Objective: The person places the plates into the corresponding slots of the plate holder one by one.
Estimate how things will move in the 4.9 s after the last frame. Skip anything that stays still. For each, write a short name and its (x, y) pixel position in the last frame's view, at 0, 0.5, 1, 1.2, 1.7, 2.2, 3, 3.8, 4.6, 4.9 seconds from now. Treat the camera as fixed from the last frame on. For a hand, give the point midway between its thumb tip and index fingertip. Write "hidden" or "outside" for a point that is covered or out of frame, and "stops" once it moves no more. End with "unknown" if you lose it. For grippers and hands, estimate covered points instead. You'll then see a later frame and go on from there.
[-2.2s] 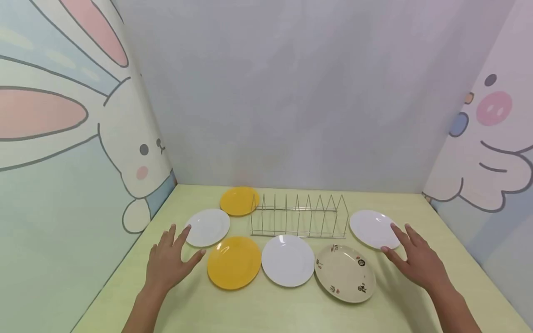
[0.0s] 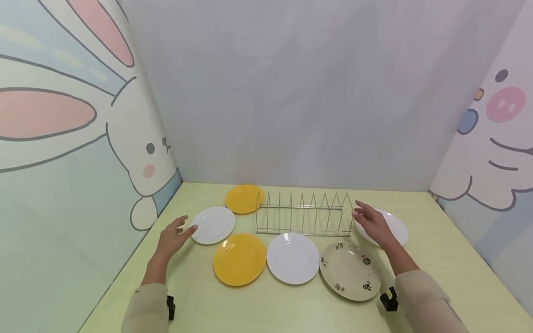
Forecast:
small white plate: (213, 225) (213, 225) (213, 225) (213, 225) (212, 225) (209, 227) (206, 220) (214, 212) (235, 198) (239, 192)
left hand: (188, 224) (187, 223) (189, 225) (191, 228) (192, 232) (188, 228) (183, 221) (191, 215) (215, 202) (222, 197)

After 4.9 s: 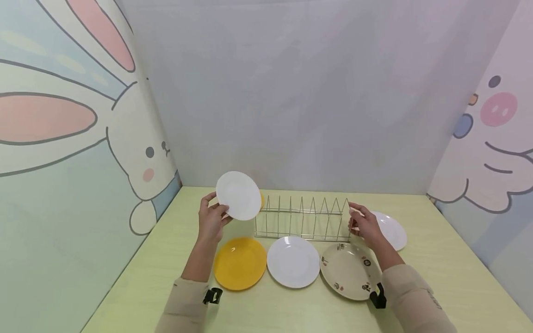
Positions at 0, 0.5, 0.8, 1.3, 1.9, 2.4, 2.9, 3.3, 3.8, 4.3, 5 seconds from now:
small white plate: (238, 195) (247, 195) (252, 197) (258, 202) (264, 208) (267, 207) stops
left hand: (221, 201) (233, 201) (241, 204) (250, 207) (259, 214) (259, 220) (255, 231) (238, 236) (223, 242) (221, 256) (221, 255)

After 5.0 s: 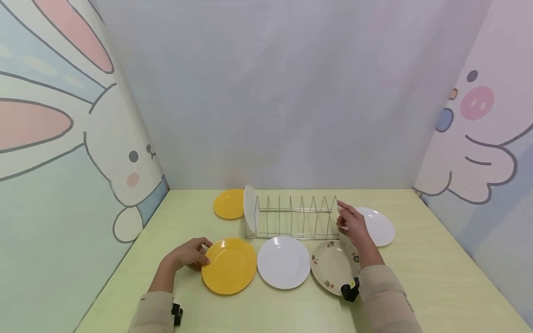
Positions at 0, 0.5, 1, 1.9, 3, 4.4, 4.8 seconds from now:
large yellow plate: (229, 266) (220, 258) (225, 258) (237, 250) (250, 225) (252, 203) (258, 208)
left hand: (210, 259) (202, 247) (205, 249) (217, 247) (232, 229) (243, 211) (249, 215)

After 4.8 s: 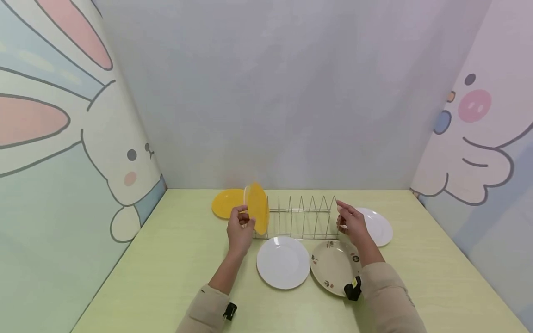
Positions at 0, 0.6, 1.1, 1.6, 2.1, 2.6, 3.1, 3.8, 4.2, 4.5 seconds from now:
left hand: (249, 215) (253, 214) (257, 217) (252, 217) (247, 218) (231, 214) (216, 207) (215, 213) stops

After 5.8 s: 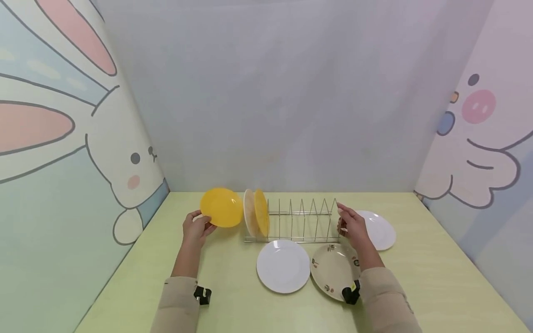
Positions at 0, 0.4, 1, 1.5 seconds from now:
small yellow plate: (222, 207) (221, 206) (219, 200) (221, 195)

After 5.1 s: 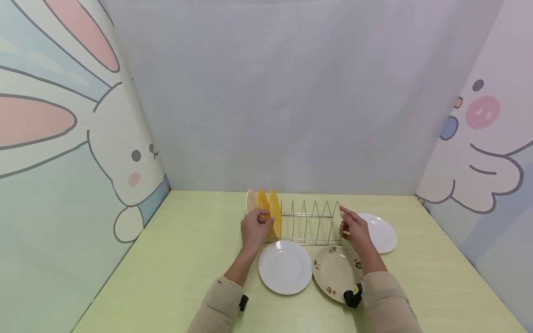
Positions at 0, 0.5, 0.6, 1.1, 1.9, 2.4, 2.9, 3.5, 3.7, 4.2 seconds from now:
large white plate: (285, 267) (285, 267) (285, 267) (285, 267) (285, 267) (286, 268) (286, 268) (284, 264) (284, 258) (283, 256)
left hand: (272, 218) (270, 226) (271, 229) (269, 239) (265, 253) (265, 262) (266, 262) (265, 255) (264, 249) (263, 248)

